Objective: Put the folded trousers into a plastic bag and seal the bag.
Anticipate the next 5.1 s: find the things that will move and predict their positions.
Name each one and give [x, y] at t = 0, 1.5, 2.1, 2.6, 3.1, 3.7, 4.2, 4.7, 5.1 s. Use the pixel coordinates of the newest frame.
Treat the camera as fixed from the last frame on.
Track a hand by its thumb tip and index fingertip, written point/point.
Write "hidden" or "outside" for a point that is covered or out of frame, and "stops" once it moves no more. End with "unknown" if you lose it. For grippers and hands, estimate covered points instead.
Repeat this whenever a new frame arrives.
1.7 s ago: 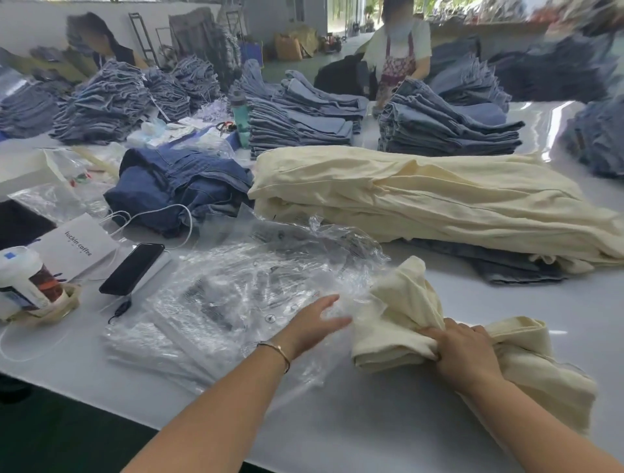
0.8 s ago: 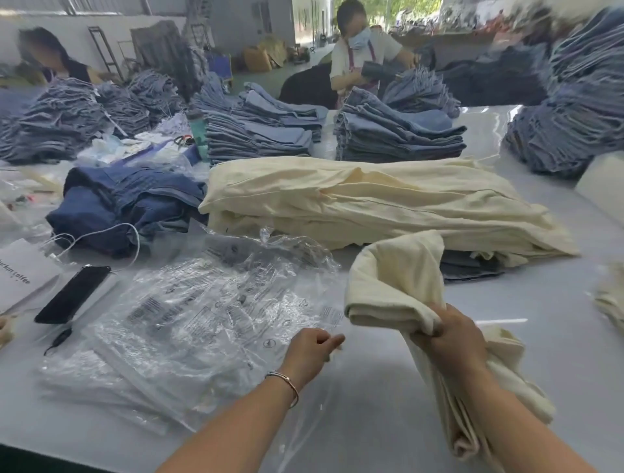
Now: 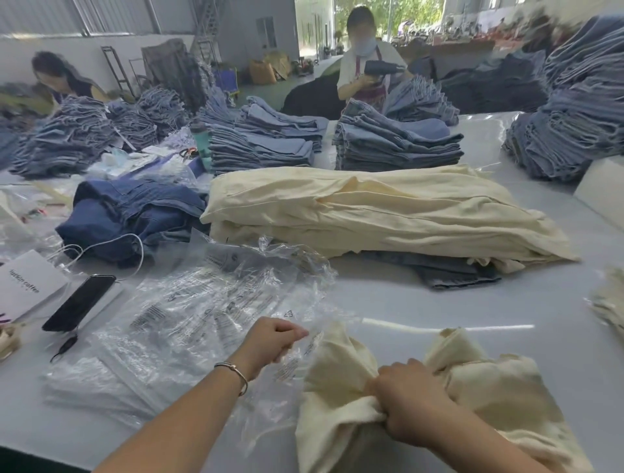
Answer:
folded beige trousers: [429, 400] hidden hidden [382, 323] [377, 327] [378, 343] stops
clear plastic bag: [244, 327] [399, 310] [410, 294] [387, 321] [381, 333] [372, 356] [373, 359] [378, 356] [363, 359]
left hand: [305, 333]/[305, 337] [385, 388]/[405, 340] [348, 353]/[345, 313] [320, 376]/[320, 337] [322, 404]/[312, 396] [297, 408]/[291, 400] [281, 408]/[276, 421] [273, 416]/[272, 426] [274, 415]/[269, 429]

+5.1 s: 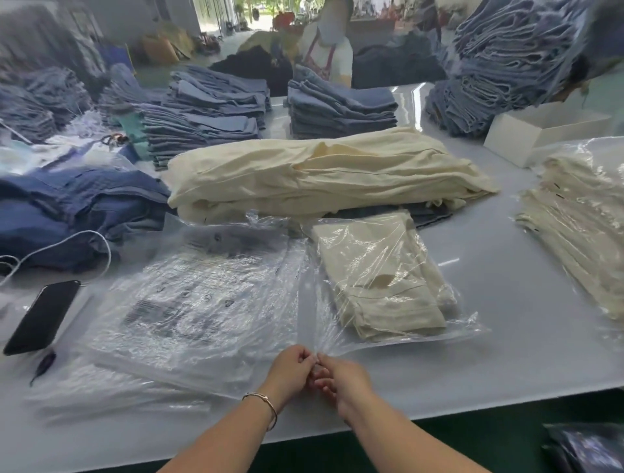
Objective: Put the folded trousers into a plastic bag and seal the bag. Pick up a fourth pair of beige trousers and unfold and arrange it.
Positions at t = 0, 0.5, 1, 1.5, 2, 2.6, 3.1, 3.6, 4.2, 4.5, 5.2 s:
folded beige trousers: [382, 276] [373, 278] [375, 278] [382, 280] [447, 252] outside outside [597, 145] stops
clear plastic bag: [385, 283] [371, 288] [374, 287] [388, 284] [456, 254] outside outside [596, 139] stops
beige trousers: [327, 164] [327, 164] [327, 164] [327, 164] [327, 164] [327, 164] [327, 164] [327, 164] [316, 180] [317, 177] [390, 256]
left hand: [313, 355]/[314, 366] [310, 356]/[309, 366] [311, 355]/[309, 366] [341, 300]/[330, 321] [432, 249]/[427, 253] outside outside [395, 217]/[396, 222] [266, 170]/[268, 164] [283, 140]/[281, 141] [286, 258]/[283, 258]
right hand: [314, 357]/[313, 368] [341, 359]/[339, 362] [471, 336]/[470, 336] [441, 282]/[456, 286] [488, 251]/[481, 237] outside outside [441, 207]/[438, 206] [323, 189]/[324, 173] [322, 176]/[337, 129] [443, 251]/[453, 241]

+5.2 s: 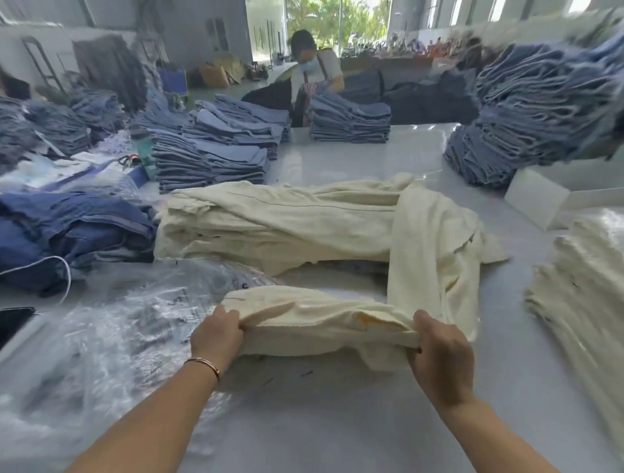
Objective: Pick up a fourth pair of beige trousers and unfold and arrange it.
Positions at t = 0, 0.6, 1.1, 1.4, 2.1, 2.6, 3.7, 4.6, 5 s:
beige trousers: [375, 317] [354, 365] [328, 366] [316, 364] [293, 368] [311, 354] [303, 355] [314, 385] [309, 392]
left hand: [232, 319]/[231, 317] [162, 297]/[174, 280] [132, 341]/[136, 326] [200, 351]/[206, 328] [211, 350]/[205, 330] [359, 391]/[342, 330] [277, 390]/[278, 359] [105, 321]/[107, 291] [115, 307]/[106, 285]
right hand: [408, 344]/[419, 336] outside/[300, 422] [275, 369]/[256, 337] [231, 390]/[233, 350] [384, 372]/[380, 355] [443, 374]/[435, 360] [461, 348]/[452, 344] [233, 312]/[236, 308] [167, 353]/[185, 351]

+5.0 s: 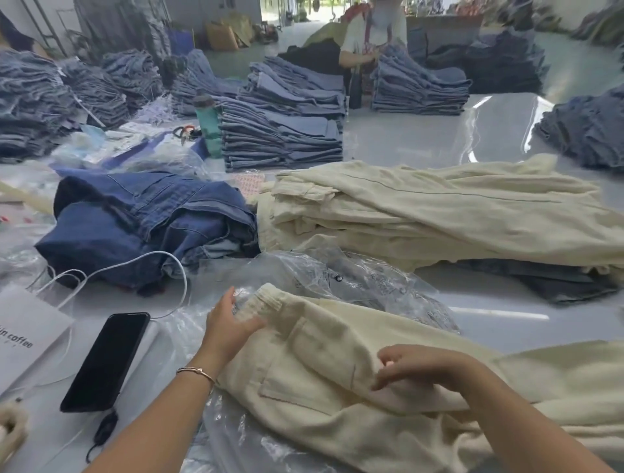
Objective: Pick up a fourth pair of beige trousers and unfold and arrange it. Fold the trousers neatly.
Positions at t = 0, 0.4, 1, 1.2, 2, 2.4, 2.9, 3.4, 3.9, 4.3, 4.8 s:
beige trousers: [429, 400] [417, 386] [387, 370] [391, 371] [385, 356] [397, 361] [455, 360] [516, 369] [513, 363] [529, 381] [549, 419]
left hand: [264, 320]/[236, 289] [281, 314]/[281, 299] [276, 308]/[279, 303] [282, 299]/[274, 308] [203, 281]/[199, 285] [368, 327]/[369, 308] [572, 371]/[562, 360] [518, 371]/[517, 350] [600, 385]/[592, 354] outside outside/[618, 438]
right hand: [370, 388]/[383, 384] [345, 370]/[364, 362] [356, 336]/[357, 333] [362, 301]/[367, 299] [451, 345]/[465, 344] [555, 349]/[547, 330] outside outside outside outside outside

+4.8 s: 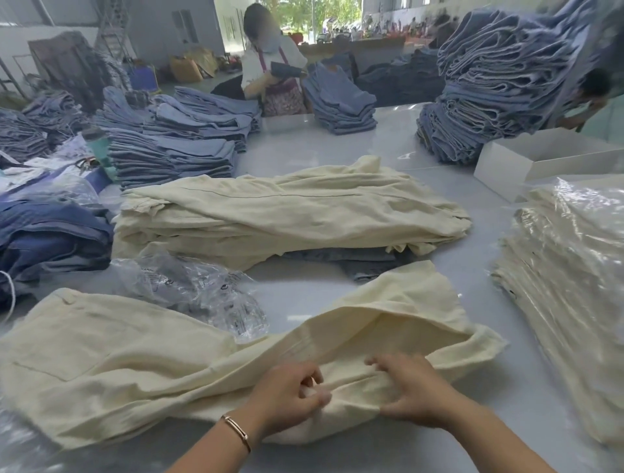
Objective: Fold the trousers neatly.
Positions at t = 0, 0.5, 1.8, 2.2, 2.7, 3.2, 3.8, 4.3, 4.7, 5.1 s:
beige trousers: [258, 371] [233, 373] [225, 349] [254, 357] [276, 356] [280, 355] [287, 357] [289, 345] [285, 346] [269, 345]
left hand: [328, 389]/[321, 381] [192, 352]/[199, 351] [302, 382]/[295, 325] [353, 395]/[321, 387] [341, 352]/[324, 331] [355, 384]/[346, 373] [340, 319]/[346, 317] [379, 275]/[381, 273] [316, 389]/[324, 338] [201, 384]/[203, 370]
right hand: [374, 403]/[361, 362] [272, 422]/[275, 393] [339, 405]/[339, 362] [431, 379]/[427, 371] [446, 362]/[467, 353] [410, 368]/[413, 369] [371, 388]/[387, 399] [354, 359]/[351, 321] [392, 353]/[396, 331] [450, 281]/[417, 282]

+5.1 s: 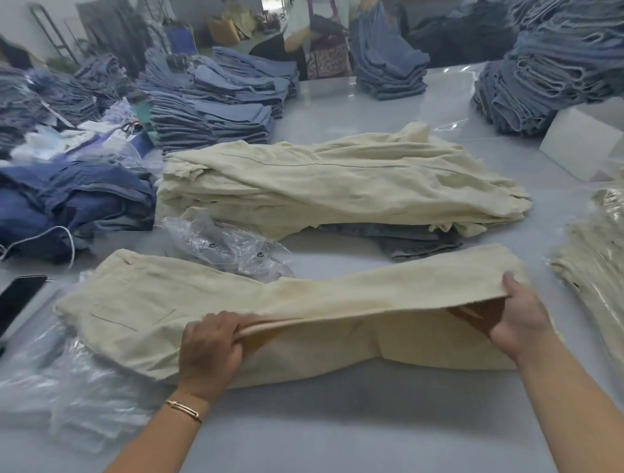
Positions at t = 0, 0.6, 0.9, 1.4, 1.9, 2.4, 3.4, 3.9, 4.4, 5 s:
beige trousers: [302, 317] [281, 328] [269, 334] [264, 338] [290, 347] [319, 359] [317, 353] [314, 354] [322, 336] [358, 340]
left hand: [236, 346]/[238, 334] [169, 407]/[179, 382] [155, 398]/[175, 379] [221, 391]/[233, 376] [231, 400]/[239, 403] [298, 317]/[301, 295] [303, 347]/[291, 343] [321, 340]/[308, 335] [311, 279]/[295, 288] [391, 276]/[389, 269]
right hand: [506, 268]/[466, 266] [468, 342]/[466, 330] [502, 366]/[502, 359] [534, 344]/[526, 334] [584, 366]/[590, 353] [551, 376]/[572, 317] [404, 300]/[439, 316] [423, 311]/[418, 311] [406, 264]/[400, 254] [562, 320]/[570, 304]

